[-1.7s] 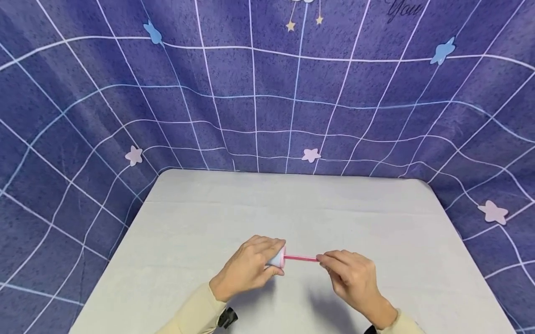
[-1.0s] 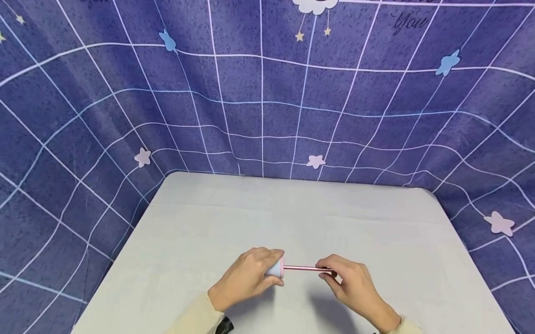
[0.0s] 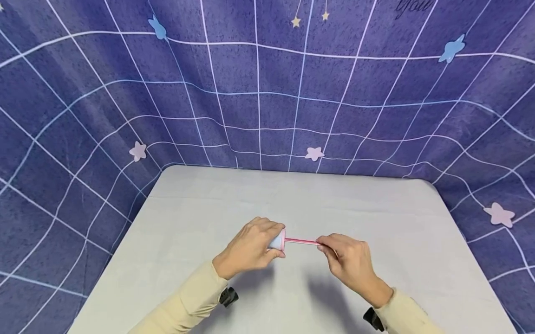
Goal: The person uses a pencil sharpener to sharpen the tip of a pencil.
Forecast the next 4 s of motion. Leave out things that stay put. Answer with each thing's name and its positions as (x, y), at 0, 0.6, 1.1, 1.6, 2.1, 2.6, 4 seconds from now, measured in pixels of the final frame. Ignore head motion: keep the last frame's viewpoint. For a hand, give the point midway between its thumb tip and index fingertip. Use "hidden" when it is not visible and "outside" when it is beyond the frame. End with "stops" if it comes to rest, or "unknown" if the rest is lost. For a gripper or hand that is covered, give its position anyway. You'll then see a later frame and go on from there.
red and white striped pencil: (311, 242) (311, 245) (312, 244) (314, 242) (313, 246) (309, 243) (312, 253)
right hand: (310, 243) (309, 249) (318, 241) (315, 243) (313, 250) (315, 241) (310, 256)

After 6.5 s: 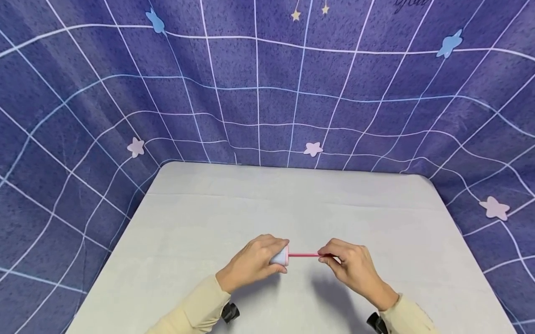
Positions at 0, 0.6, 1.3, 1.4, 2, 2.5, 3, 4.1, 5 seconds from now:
light blue and pink pencil sharpener: (280, 255) (285, 263) (276, 249) (276, 250) (274, 257) (282, 260) (272, 252) (277, 254) (275, 245)
left hand: (282, 256) (285, 258) (280, 247) (280, 248) (278, 255) (283, 259) (276, 251) (280, 253) (281, 244)
right hand: (311, 257) (311, 270) (310, 252) (312, 250) (309, 257) (312, 263) (307, 254) (309, 257) (313, 246)

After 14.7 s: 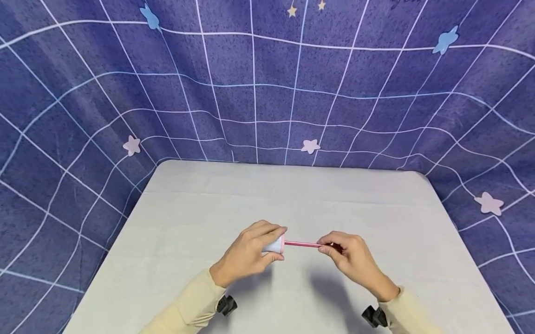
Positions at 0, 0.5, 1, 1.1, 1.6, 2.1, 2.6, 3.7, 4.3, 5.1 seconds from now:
red and white striped pencil: (312, 245) (307, 239) (308, 236) (308, 237) (311, 251) (305, 242) (301, 248) (306, 247) (304, 240) (307, 244)

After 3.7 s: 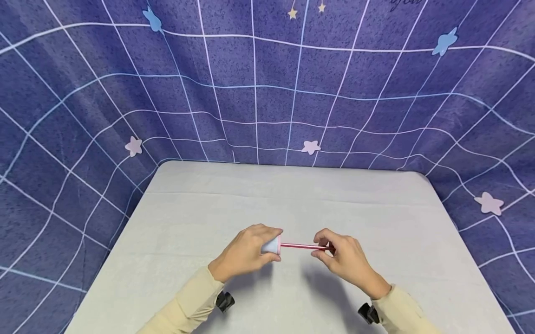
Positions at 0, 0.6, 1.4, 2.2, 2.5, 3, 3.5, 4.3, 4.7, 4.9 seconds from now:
light blue and pink pencil sharpener: (272, 245) (269, 240) (272, 244) (276, 256) (269, 242) (264, 245) (273, 253) (269, 245) stops

